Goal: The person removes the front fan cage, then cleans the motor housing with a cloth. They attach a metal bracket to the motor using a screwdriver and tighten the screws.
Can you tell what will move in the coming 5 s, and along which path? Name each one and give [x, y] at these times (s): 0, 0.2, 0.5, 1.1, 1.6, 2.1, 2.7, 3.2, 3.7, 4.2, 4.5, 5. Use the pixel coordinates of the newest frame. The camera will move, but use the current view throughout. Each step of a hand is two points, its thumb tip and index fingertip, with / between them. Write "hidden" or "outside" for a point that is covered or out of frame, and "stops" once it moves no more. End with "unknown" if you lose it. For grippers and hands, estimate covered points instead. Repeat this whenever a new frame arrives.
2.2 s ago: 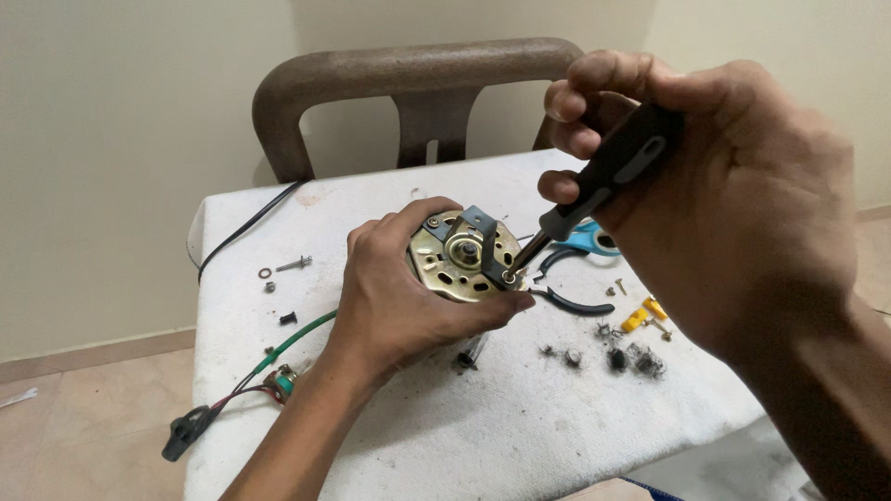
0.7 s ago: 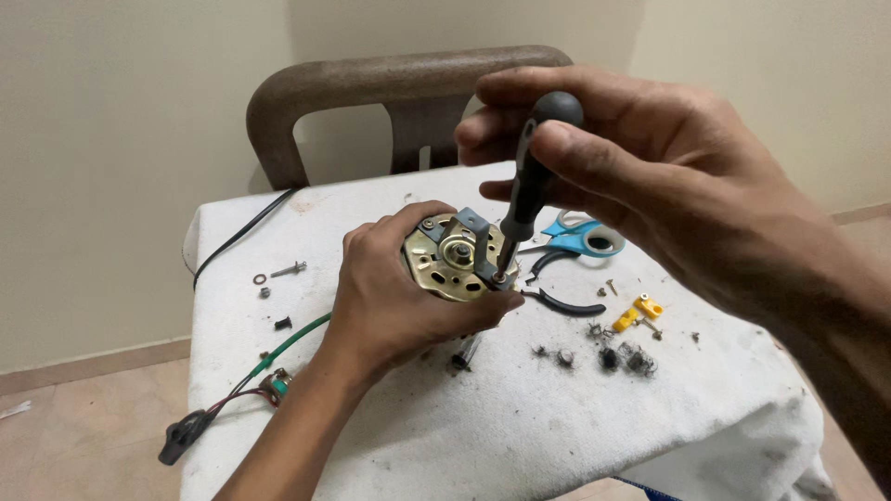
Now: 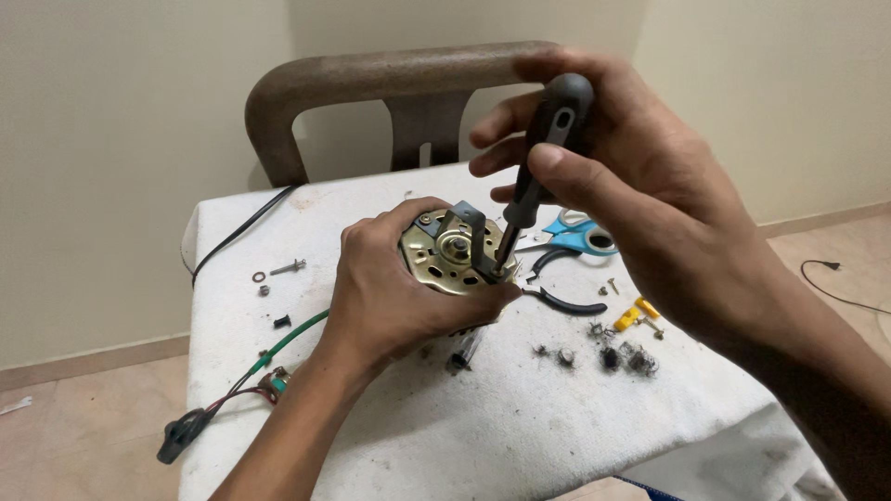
round brass fan motor with bracket: [452, 253] [455, 256] [456, 254] [457, 254] [458, 255] [459, 256] [452, 251] [454, 252] [453, 251] [450, 256] [421, 231] [420, 273]
black and grey screwdriver: [533, 178] [534, 175] [532, 184] [542, 181] [543, 176] [536, 184] [573, 190] [561, 184] [546, 179] [575, 194] [550, 257] [508, 340]
left hand: [512, 300]/[469, 237] [517, 303]/[471, 236] [516, 302]/[470, 240] [516, 302]/[470, 238] [517, 304]/[470, 240] [520, 306]/[469, 241] [513, 296]/[468, 235] [518, 301]/[470, 240] [512, 306]/[457, 230] [496, 321]/[447, 216] [431, 291]/[432, 190] [406, 308]/[446, 220]
right hand: [539, 162]/[518, 73] [509, 173]/[509, 61] [545, 138]/[541, 73] [526, 163]/[538, 108] [518, 166]/[519, 73] [533, 150]/[518, 97] [563, 172]/[514, 121] [545, 159]/[540, 118] [555, 172]/[560, 125] [594, 197]/[599, 147] [556, 269]/[574, 242] [495, 351]/[498, 319]

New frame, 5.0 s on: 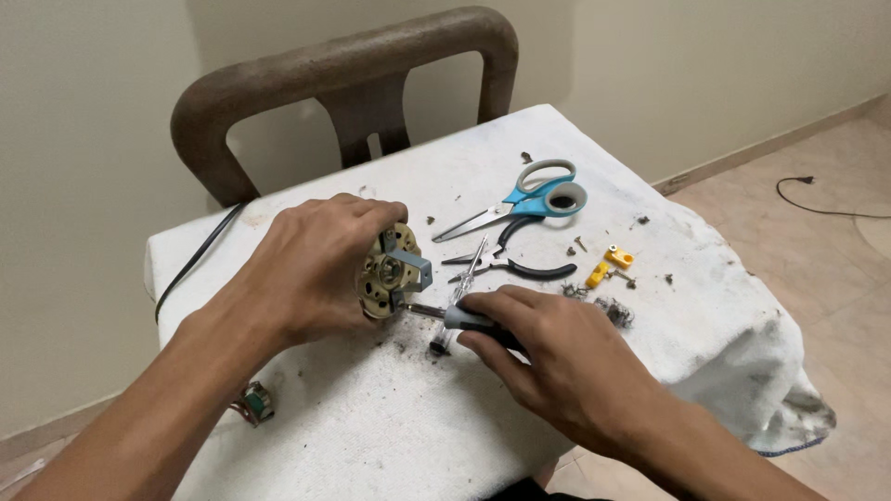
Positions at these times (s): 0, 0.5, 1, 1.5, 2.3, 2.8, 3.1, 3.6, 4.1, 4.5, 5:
black and grey screwdriver: [477, 324] [474, 338] [467, 339] [460, 339] [467, 327] [458, 330] [453, 346] [459, 332] [458, 333] [456, 344] [455, 334]
left hand: [377, 309]/[402, 213] [376, 305]/[416, 224] [382, 307]/[406, 223] [383, 311]/[412, 225] [393, 302]/[409, 219] [394, 308]/[404, 227] stops
right hand: [464, 338]/[466, 305] [472, 329]/[464, 363] [463, 329]/[465, 362] [462, 330]/[457, 368] [456, 334]/[459, 326] [445, 337]/[448, 326] [446, 338]/[453, 351] [450, 337]/[451, 351] [443, 346]/[446, 333] [440, 355]/[451, 361] [438, 341]/[455, 358]

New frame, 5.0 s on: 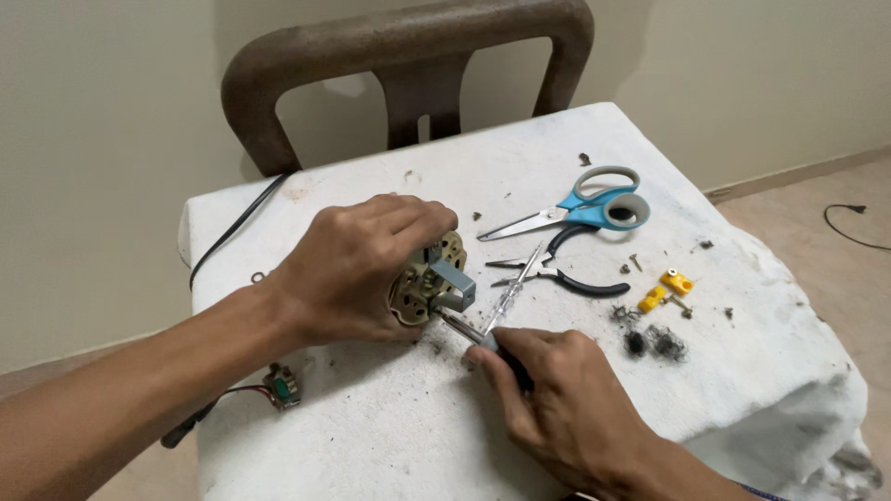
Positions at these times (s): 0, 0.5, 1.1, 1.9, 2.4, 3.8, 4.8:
black and grey screwdriver: [491, 347] [482, 341] [525, 285] [518, 286] [516, 289] [510, 271] [516, 274]
left hand: [426, 306]/[444, 226] [417, 303]/[445, 220] [422, 327]/[452, 224] [425, 330]/[453, 239] [431, 324]/[452, 236] [424, 314]/[451, 229] [417, 316]/[459, 232]
right hand: [474, 353]/[487, 371] [475, 335]/[474, 381] [512, 289]/[519, 304] [494, 288]/[507, 312] [497, 295]/[508, 300] [483, 286]/[508, 293] [499, 297]/[537, 303]

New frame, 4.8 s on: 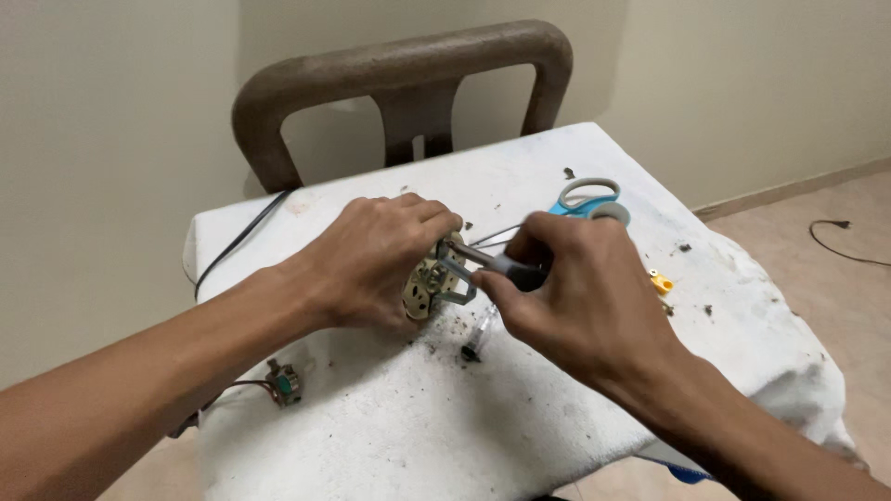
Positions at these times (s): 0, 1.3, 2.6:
right hand: [487, 288]/[522, 293] [488, 232]/[498, 275] [492, 272]/[498, 257]

